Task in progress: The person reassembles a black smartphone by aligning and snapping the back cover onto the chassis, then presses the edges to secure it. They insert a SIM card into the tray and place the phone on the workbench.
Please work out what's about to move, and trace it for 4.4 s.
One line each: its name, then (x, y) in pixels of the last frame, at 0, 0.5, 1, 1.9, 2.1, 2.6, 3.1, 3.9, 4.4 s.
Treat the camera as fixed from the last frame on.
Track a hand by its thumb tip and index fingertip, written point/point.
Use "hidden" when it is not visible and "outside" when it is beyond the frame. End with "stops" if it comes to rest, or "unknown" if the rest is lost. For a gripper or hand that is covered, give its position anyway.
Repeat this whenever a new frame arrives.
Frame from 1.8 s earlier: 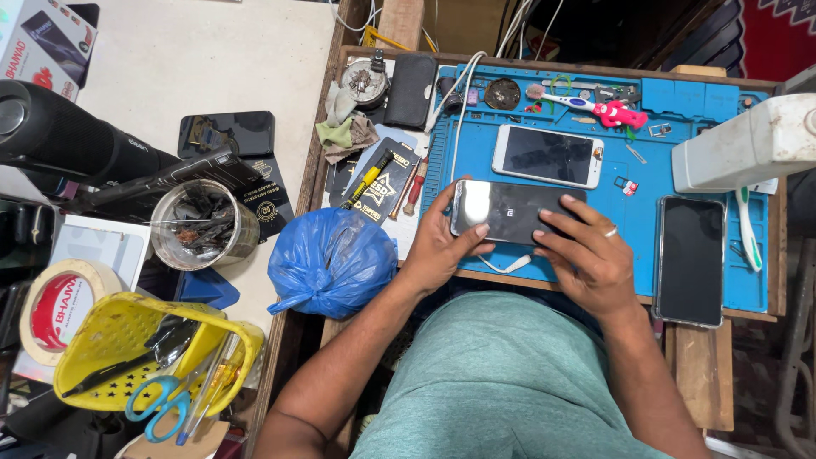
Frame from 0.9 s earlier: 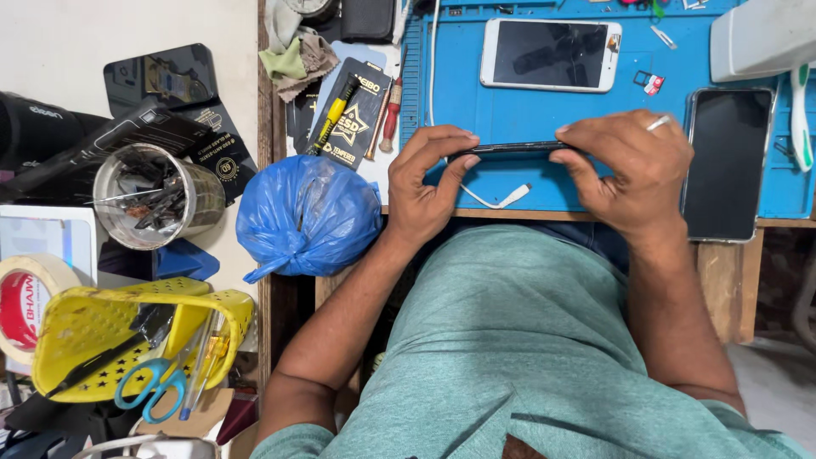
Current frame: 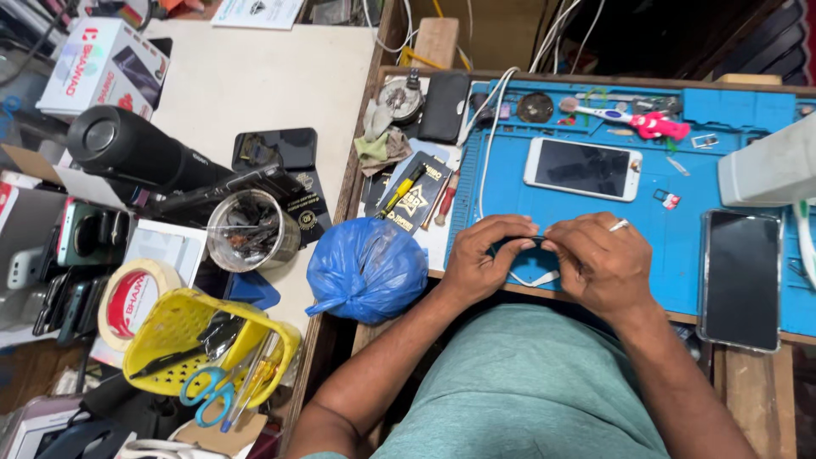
black smartphone: (538, 240) (575, 241) (576, 244) (574, 229) (564, 234) (548, 235) (552, 239) (552, 247) (552, 229)
left hand: (526, 240)/(530, 230) (526, 242)/(529, 230) (529, 244)/(535, 237) (510, 234)/(514, 221) (509, 233)/(513, 225) (512, 240)/(515, 226) (509, 240)/(511, 230) (512, 244)/(515, 237) (507, 232)/(509, 219)
right hand: (548, 238)/(549, 234) (623, 245)/(635, 239) (624, 242)/(632, 242) (634, 233)/(641, 225) (617, 239)/(623, 231) (549, 241)/(554, 230) (539, 246)/(545, 232) (527, 249)/(530, 241) (559, 229)/(573, 211)

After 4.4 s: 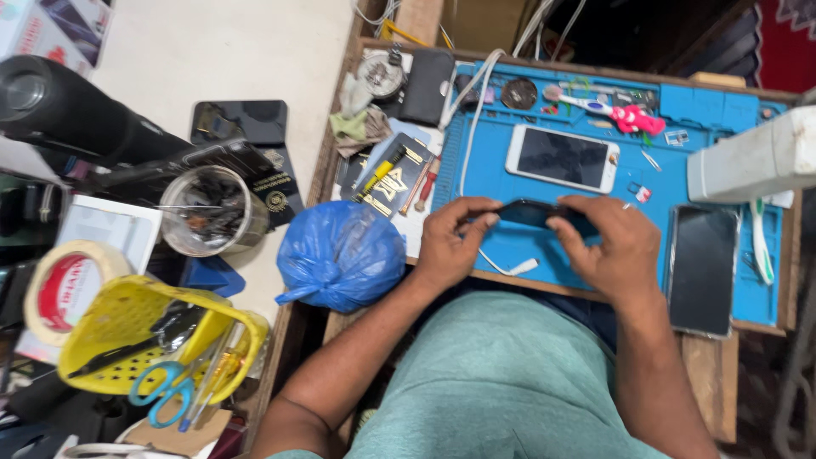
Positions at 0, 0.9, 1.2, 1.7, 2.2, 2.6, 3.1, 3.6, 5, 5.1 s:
black smartphone: (538, 215) (533, 225) (521, 236) (508, 219) (518, 217) (524, 220) (539, 203) (535, 213) (539, 221) (538, 220)
left hand: (492, 218)/(494, 204) (482, 222)/(485, 186) (482, 218)/(474, 190) (474, 208)/(464, 187) (486, 212)/(472, 183) (484, 212)/(486, 201) (497, 224)/(488, 187) (513, 246)/(483, 174) (517, 249)/(505, 193) (516, 247)/(505, 194)
right hand: (546, 216)/(561, 198) (564, 207)/(545, 191) (551, 229)/(511, 216) (561, 233)/(512, 218) (580, 231)/(526, 212) (600, 214)/(545, 205) (619, 200)/(610, 192) (610, 203)/(605, 194) (608, 194)/(598, 193) (606, 194)/(595, 194)

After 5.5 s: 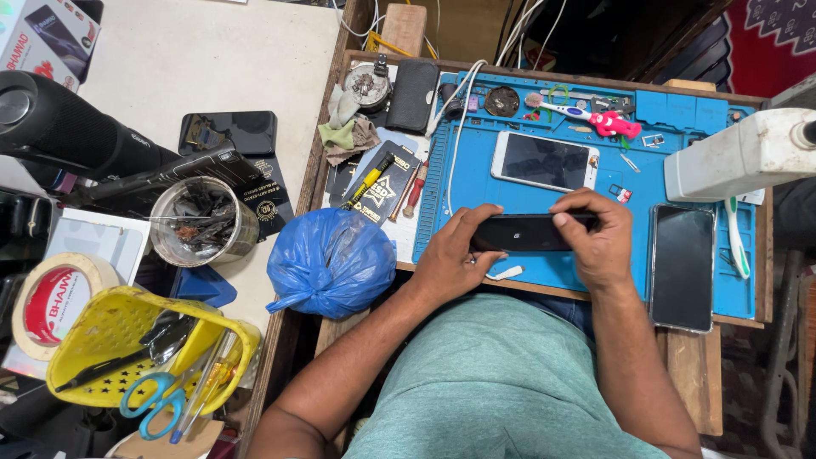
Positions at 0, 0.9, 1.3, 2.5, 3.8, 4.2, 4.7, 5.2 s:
right hand: (555, 218)/(555, 211) (516, 232)/(518, 222) (525, 230)/(527, 219) (522, 259)/(521, 207) (512, 255)/(533, 207) (514, 251)/(523, 222) (510, 256)/(524, 211) (513, 264)/(520, 212)

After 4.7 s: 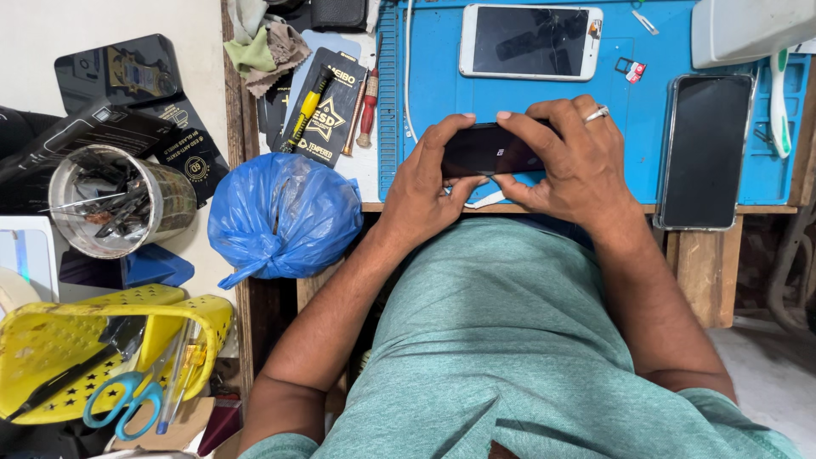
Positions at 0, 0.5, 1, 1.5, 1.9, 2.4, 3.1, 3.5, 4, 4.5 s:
black smartphone: (500, 149) (496, 147) (496, 151) (495, 131) (474, 122) (477, 122) (474, 136) (436, 142) (416, 138) (428, 149)
left hand: (486, 178)/(468, 113) (482, 181)/(463, 111) (481, 185)/(464, 115) (467, 168)/(451, 120) (440, 144)/(443, 149) (445, 155)/(442, 137) (457, 158)/(438, 128) (446, 187)/(441, 100) (410, 137)/(391, 93) (363, 131)/(456, 117)
right hand: (491, 170)/(501, 112) (495, 179)/(497, 115) (491, 186)/(496, 124) (482, 179)/(529, 78) (462, 183)/(506, 77) (471, 185)/(484, 92) (486, 186)/(466, 118) (457, 240)/(469, 88) (468, 170)/(473, 146) (454, 202)/(465, 170)

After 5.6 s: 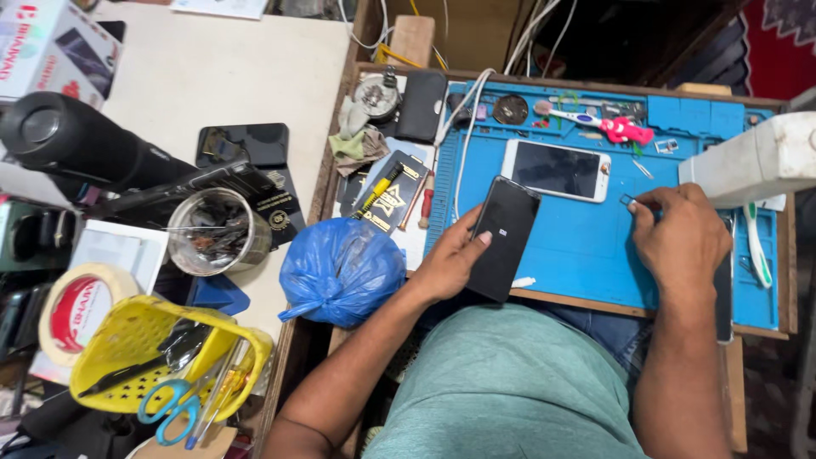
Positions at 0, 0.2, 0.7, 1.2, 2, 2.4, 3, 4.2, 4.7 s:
black smartphone: (502, 238) (513, 246) (507, 238) (510, 233) (524, 223) stops
small black SIM tray: (629, 201) (629, 198) (640, 201) (607, 214) (516, 242) (519, 244) (487, 235) (510, 197) (513, 192)
red and white SIM card: (635, 202) (635, 202) (635, 202) (635, 202) (635, 202) (635, 202) (635, 199) (557, 207) (545, 200)
left hand: (491, 236)/(499, 201) (492, 241)/(495, 204) (514, 261)/(500, 204) (506, 273)/(501, 212) (507, 251)/(509, 232) (512, 252)/(516, 237) (488, 234)/(488, 224) (505, 202)/(506, 189) (507, 198)/(508, 184)
right hand: (634, 205)/(641, 204) (634, 207)/(646, 203) (642, 210)/(642, 193) (601, 221)/(600, 202) (521, 239)/(523, 231) (526, 242)/(527, 232) (630, 199)/(644, 185) (566, 208)/(564, 199) (552, 203)/(547, 194)

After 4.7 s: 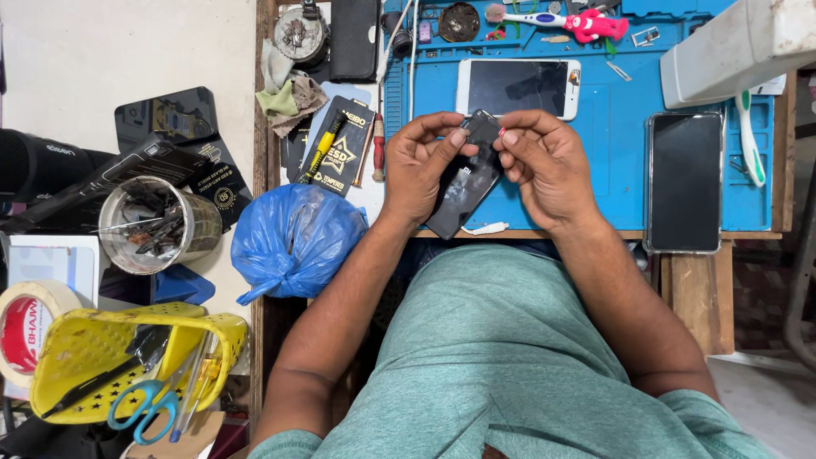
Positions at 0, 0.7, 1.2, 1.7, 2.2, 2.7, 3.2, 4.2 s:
small black SIM tray: (467, 128) (488, 140) (488, 142) (490, 149) (491, 150) (497, 156) (495, 151) (482, 156)
red and white SIM card: (502, 131) (504, 134) (507, 142) (506, 149) (502, 151) (500, 152) stops
left hand: (460, 136)/(460, 119) (473, 151)/(476, 134) (479, 157)/(470, 120) (482, 157)/(472, 121) (482, 158)/(478, 132) (491, 167)/(491, 142) (488, 162)/(487, 138) (475, 152)/(475, 146)
right hand: (510, 135)/(504, 124) (514, 135)/(511, 129) (515, 141)/(512, 135) (513, 151)/(508, 143) (510, 156)/(512, 133) (504, 155)/(511, 142) (505, 152)/(510, 139) (504, 161)/(503, 134)

